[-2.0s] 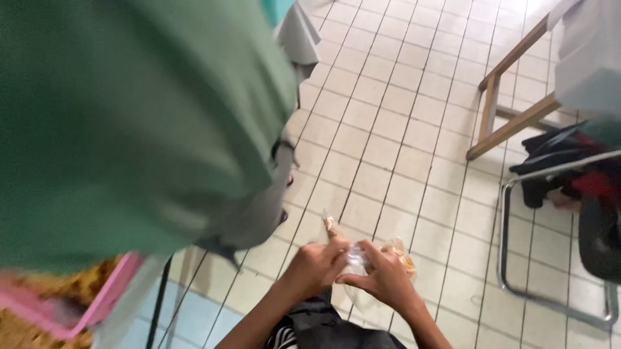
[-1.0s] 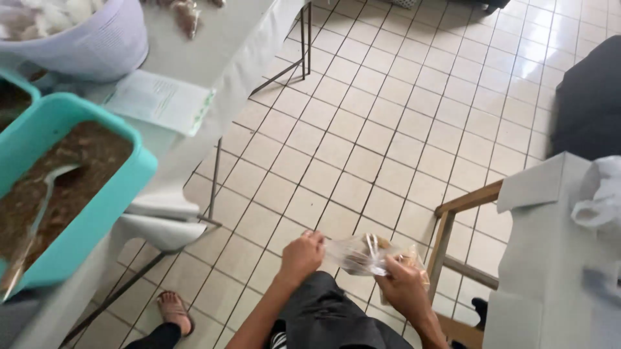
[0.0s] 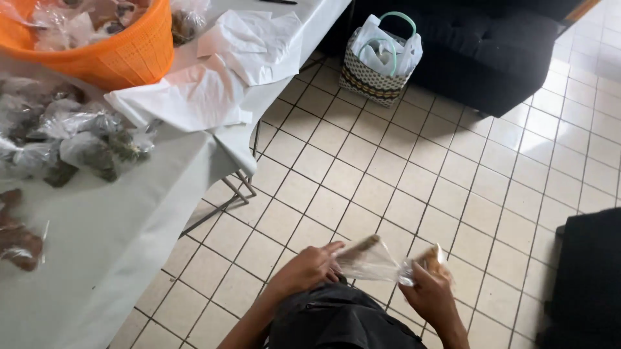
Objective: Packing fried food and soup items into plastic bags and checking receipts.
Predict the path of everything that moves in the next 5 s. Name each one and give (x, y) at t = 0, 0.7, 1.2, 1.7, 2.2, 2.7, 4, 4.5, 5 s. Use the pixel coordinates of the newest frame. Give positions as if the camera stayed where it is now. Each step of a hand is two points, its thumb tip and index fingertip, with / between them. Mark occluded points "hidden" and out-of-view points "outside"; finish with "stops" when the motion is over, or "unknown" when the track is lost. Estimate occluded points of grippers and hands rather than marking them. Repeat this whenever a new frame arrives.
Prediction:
small clear bag of fried food: (432, 264) outside outside stops
clear bag of fried chicken: (361, 258) outside outside outside outside outside outside outside outside
left hand: (326, 267)/(341, 251) outside outside outside outside outside unknown
right hand: (400, 279)/(403, 268) outside outside outside outside outside outside outside outside

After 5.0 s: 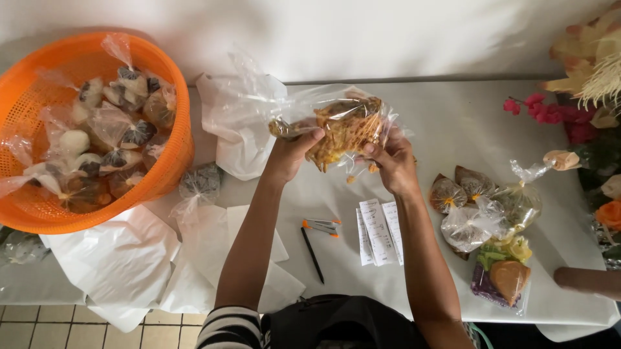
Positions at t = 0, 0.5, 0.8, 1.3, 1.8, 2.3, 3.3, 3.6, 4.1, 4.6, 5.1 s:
clear bag of fried chicken: (342, 126) (334, 130) (335, 134) (329, 148) (340, 170) (322, 162) (373, 218) (361, 217) (347, 164) (329, 170) (331, 158)
left hand: (316, 134)/(318, 128) (299, 124)/(306, 120) (301, 134)/(302, 134) (328, 137)/(327, 125) (335, 142)/(332, 134) (310, 116)/(304, 117) (373, 193)/(372, 183) (374, 195)/(376, 187) (359, 128)/(353, 130) (355, 148)/(359, 140) (320, 141)/(323, 135)
right hand: (368, 145)/(373, 121) (359, 143)/(367, 124) (362, 145)/(368, 125) (335, 111)/(337, 86) (337, 138)/(337, 137) (353, 145)/(360, 140) (299, 164)/(302, 150) (369, 200)/(317, 190) (382, 148)/(378, 157) (366, 142)/(370, 141) (326, 149)/(329, 133)

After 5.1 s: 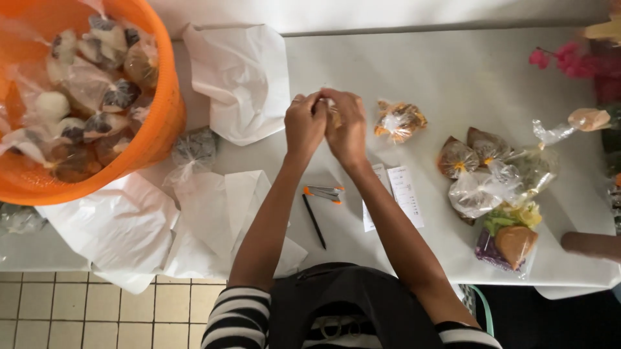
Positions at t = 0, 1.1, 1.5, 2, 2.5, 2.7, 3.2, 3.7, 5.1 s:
clear bag of fried chicken: (333, 118) (325, 123) (339, 139) (374, 138) (332, 73) (326, 72) stops
white plastic carrier bag: (223, 213) (223, 213) (223, 213) (223, 213) (223, 213) (223, 213) (223, 213) (228, 227) (256, 219)
left hand: (320, 99)/(323, 91) (330, 105)/(327, 93) (338, 104)/(342, 102) (359, 106)/(355, 95) (185, 229)/(193, 221) (148, 282)/(158, 272) (148, 283)/(164, 271) (196, 244)/(193, 239) (239, 250)/(247, 242)
right hand: (327, 107)/(330, 88) (337, 104)/(346, 94) (346, 114)/(346, 110) (370, 68)/(368, 72) (292, 124)/(296, 126) (204, 227)/(202, 221) (141, 248)/(134, 249) (239, 235)/(216, 215) (357, 178)/(320, 195)

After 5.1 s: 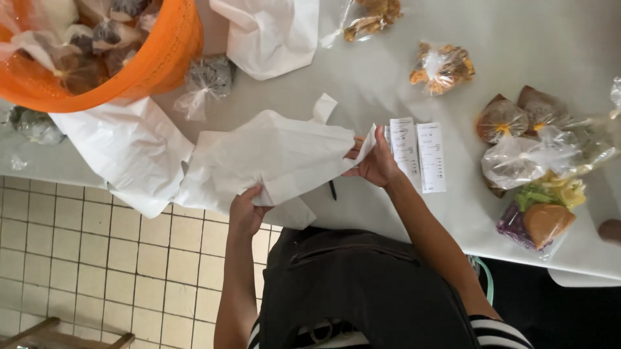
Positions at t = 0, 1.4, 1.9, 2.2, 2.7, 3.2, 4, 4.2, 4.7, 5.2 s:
small clear bag of fried food: (442, 68) (442, 68) (442, 68) (442, 68) (442, 68) (480, 45) (331, 88) (332, 86) (393, 59) (466, 27)
clear bag of fried chicken: (372, 16) (372, 16) (372, 16) (372, 16) (372, 16) (372, 16) outside outside outside (445, 12)
white plastic carrier bag: (277, 157) hidden hidden (418, 122) (307, 141) (337, 101) (314, 87) (316, 78) (374, 17) (415, 23)
right hand: (389, 125)/(346, 140) (321, 152)/(322, 157) unknown

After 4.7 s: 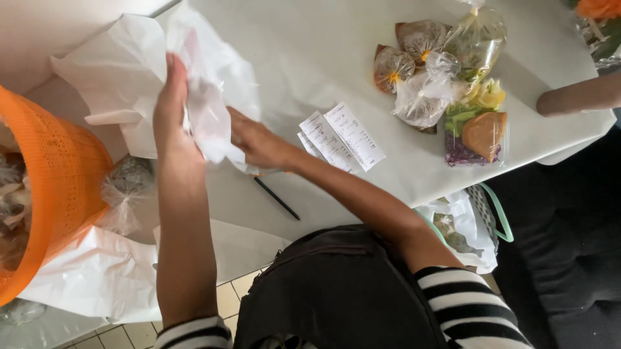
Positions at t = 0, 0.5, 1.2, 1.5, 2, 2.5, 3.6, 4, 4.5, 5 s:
small clear bag of fried food: (267, 85) (307, 27) (319, 47) (316, 50) (316, 68) stops
clear bag of fried chicken: (248, 24) (273, 34) (278, 46) (268, 52) (271, 65) (266, 68) stops
white plastic carrier bag: (212, 82) (257, 56) (293, 56) (302, 60) (262, 91) (270, 82) stops
knotted clear bag of dark soup: (425, 97) (425, 97) (426, 89) (423, 84) (242, 58) (233, 61) stops
black pen: (277, 198) (277, 198) (277, 198) (277, 198) (277, 198) (288, 205) (361, 156) (351, 158) (356, 160) (386, 129)
printed paper receipt: (328, 143) (328, 143) (328, 143) (328, 143) (328, 143) (328, 143) (328, 143) (328, 143) (328, 143) (294, 161)
left hand: (155, 56)/(183, 46) (166, 41)/(187, 37) (230, 63)/(234, 52) (256, 81)/(259, 76) (203, 64)/(224, 54) (193, 146)/(169, 128) (321, 160)/(323, 149) (322, 161)/(324, 147) (323, 161)/(324, 147) (317, 131)/(304, 128)
right hand: (224, 135)/(213, 110) (351, 47)/(356, 18) (433, 90)/(422, 77) (527, 20)/(475, 19) (295, 46)/(297, 52) (310, 218)/(317, 216) (339, 157)/(343, 155) (337, 156)/(340, 154) (338, 158)/(343, 157) (374, 144)/(387, 157)

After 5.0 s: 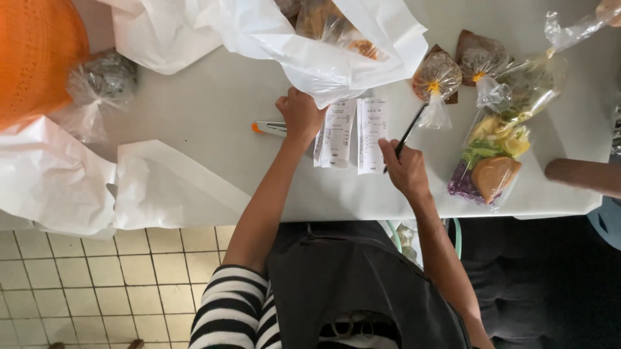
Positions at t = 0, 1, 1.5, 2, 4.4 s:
small clear bag of fried food: (361, 45) (361, 45) (361, 45) hidden (352, 30)
clear bag of fried chicken: (320, 21) (320, 21) (320, 21) hidden outside
white plastic carrier bag: (330, 47) (330, 47) (330, 47) (330, 23) outside
knotted clear bag of dark soup: (287, 8) (287, 8) (287, 8) outside outside
black pen: (406, 137) (382, 139) stops
orange and silver stapler: (271, 128) (266, 128) (330, 137) outside outside
printed paper receipt: (303, 135) (202, 145) (269, 149) (287, 12) outside
left hand: (328, 109)/(316, 100) (189, 129)/(189, 122) (258, 130)/(255, 121) outside (245, 5)/outside
right hand: (382, 145)/(388, 162) (271, 143)/(275, 117) (309, 140)/(308, 130) outside outside

